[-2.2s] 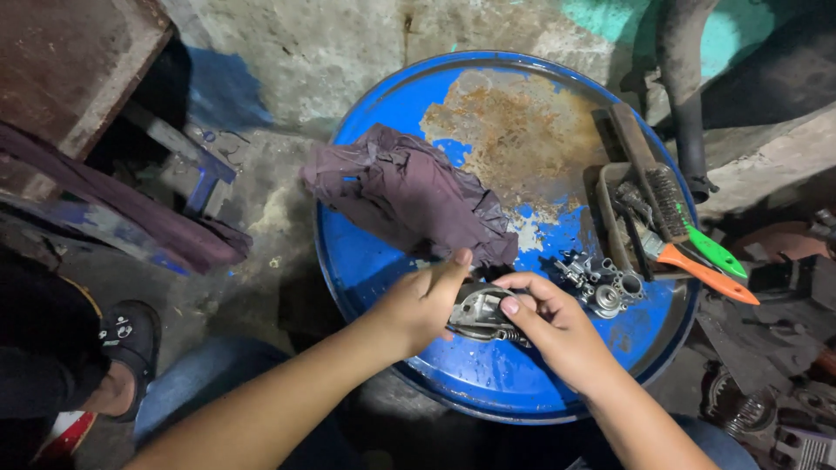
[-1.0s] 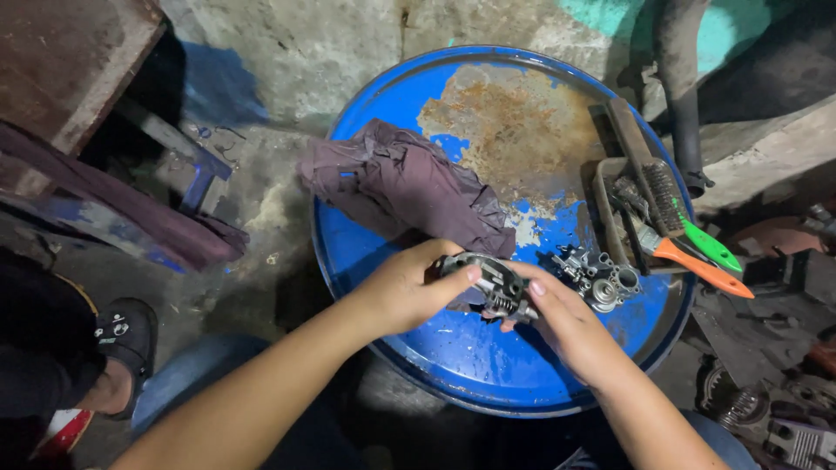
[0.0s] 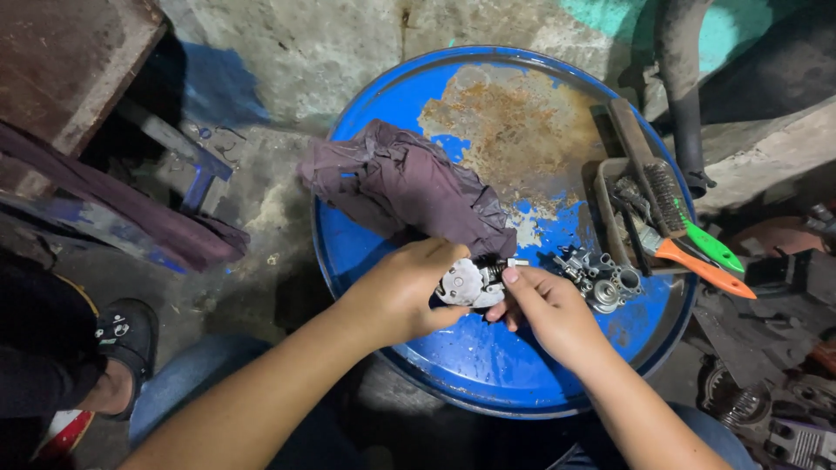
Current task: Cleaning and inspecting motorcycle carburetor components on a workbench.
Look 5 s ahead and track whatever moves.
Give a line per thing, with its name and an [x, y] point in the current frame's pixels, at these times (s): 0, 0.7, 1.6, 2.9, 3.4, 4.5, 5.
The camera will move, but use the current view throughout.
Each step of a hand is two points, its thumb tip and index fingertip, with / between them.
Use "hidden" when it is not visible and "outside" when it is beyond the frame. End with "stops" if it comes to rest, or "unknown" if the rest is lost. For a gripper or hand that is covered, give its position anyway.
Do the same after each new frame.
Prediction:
silver carburetor part with round cover and spring: [468, 283] [457, 268] [465, 273] [466, 271] stops
left hand: [466, 309]/[467, 257] [465, 298]/[445, 248] [472, 303]/[454, 257] [471, 300]/[459, 251] stops
right hand: [506, 272]/[488, 284] [496, 310]/[494, 296] [493, 287]/[502, 265] [492, 291]/[486, 279] [491, 296]/[482, 285] [499, 286]/[489, 273] [496, 293]/[484, 283]

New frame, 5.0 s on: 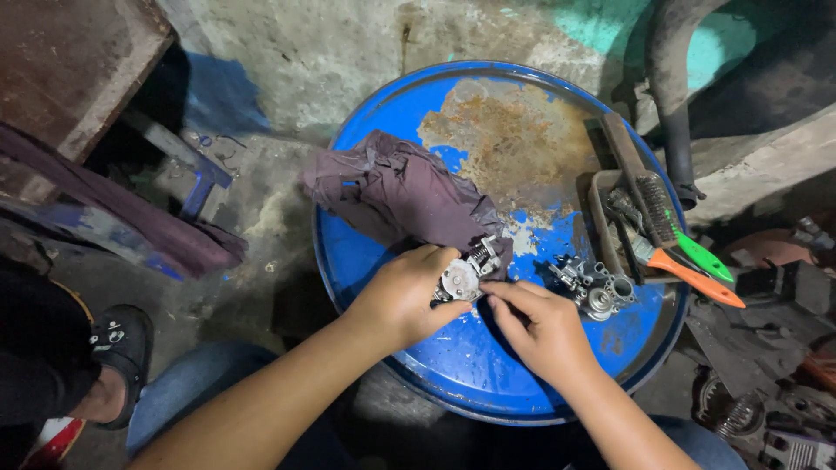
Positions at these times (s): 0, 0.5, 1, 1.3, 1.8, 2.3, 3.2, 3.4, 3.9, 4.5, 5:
right hand: [492, 300]/[481, 290] [497, 298]/[486, 282] [492, 307]/[479, 291] [496, 305]/[494, 280] [490, 298]/[478, 289] [498, 295]/[496, 274] [492, 297]/[480, 289] [498, 295]/[491, 279] [498, 287]/[495, 280] [499, 283]/[492, 267] [503, 287]/[499, 277]

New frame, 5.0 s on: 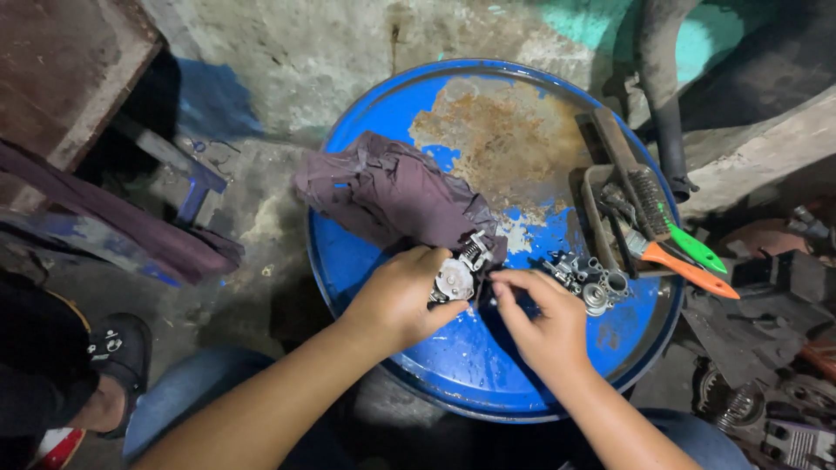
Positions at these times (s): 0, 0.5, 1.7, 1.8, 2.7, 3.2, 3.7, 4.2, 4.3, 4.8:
left hand: [462, 302]/[449, 257] [463, 306]/[454, 258] [454, 315]/[452, 257] [452, 312]/[452, 260] [457, 312]/[450, 270] [455, 314]/[447, 278] [456, 309]/[450, 267] [460, 309]/[452, 263] stops
right hand: [497, 285]/[492, 276] [488, 281]/[483, 273] [498, 286]/[489, 282] [492, 290]/[486, 284] [479, 298]/[476, 285] [469, 318]/[466, 308] [476, 302]/[473, 299] [482, 296]/[474, 291] [473, 307]/[466, 305] [480, 300]/[471, 291]

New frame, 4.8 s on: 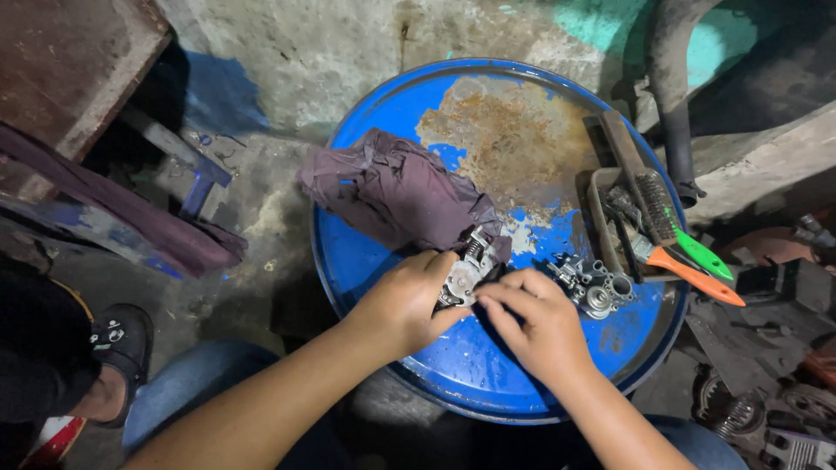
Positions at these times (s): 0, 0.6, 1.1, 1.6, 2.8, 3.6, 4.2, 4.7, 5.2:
left hand: [468, 313]/[458, 260] [461, 310]/[449, 277] [456, 314]/[450, 266] [465, 321]/[437, 281] [465, 309]/[460, 257] [467, 308]/[459, 264] [473, 305]/[466, 257] [477, 306]/[474, 252] [482, 304]/[471, 258]
right hand: [484, 300]/[476, 291] [475, 316]/[467, 306] [491, 300]/[499, 257] [501, 292]/[499, 284] [509, 294]/[512, 292] [498, 298]/[501, 295] [494, 298]/[490, 291] [504, 290]/[501, 287] [494, 303]/[490, 293]

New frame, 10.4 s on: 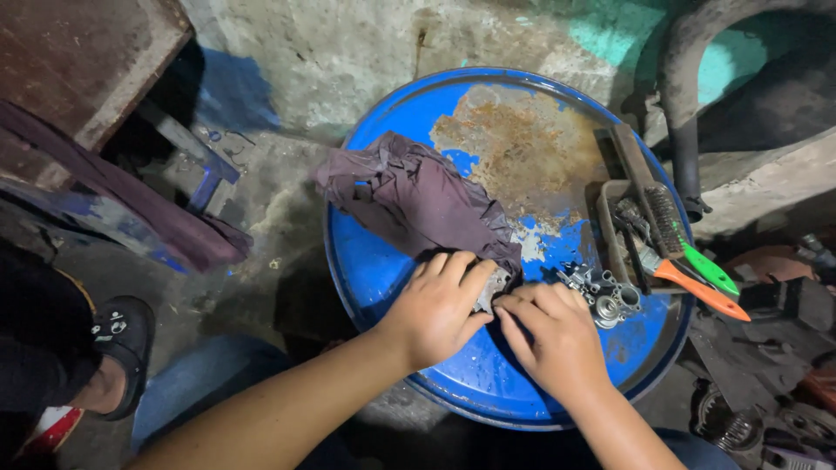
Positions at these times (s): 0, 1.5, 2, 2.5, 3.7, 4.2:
silver carburetor part with round cover and spring: [487, 290] [491, 283] [496, 283] [497, 289] [504, 303] [505, 306]
left hand: [490, 316]/[491, 263] [492, 310]/[491, 252] [498, 306]/[498, 251] [498, 316]/[500, 258] [504, 325]/[511, 273] [508, 329]/[509, 276]
right hand: [499, 314]/[497, 303] [587, 230]/[581, 229] [528, 273]/[524, 270] [547, 282]/[532, 272] [543, 291]/[535, 312] [545, 282]/[540, 313]

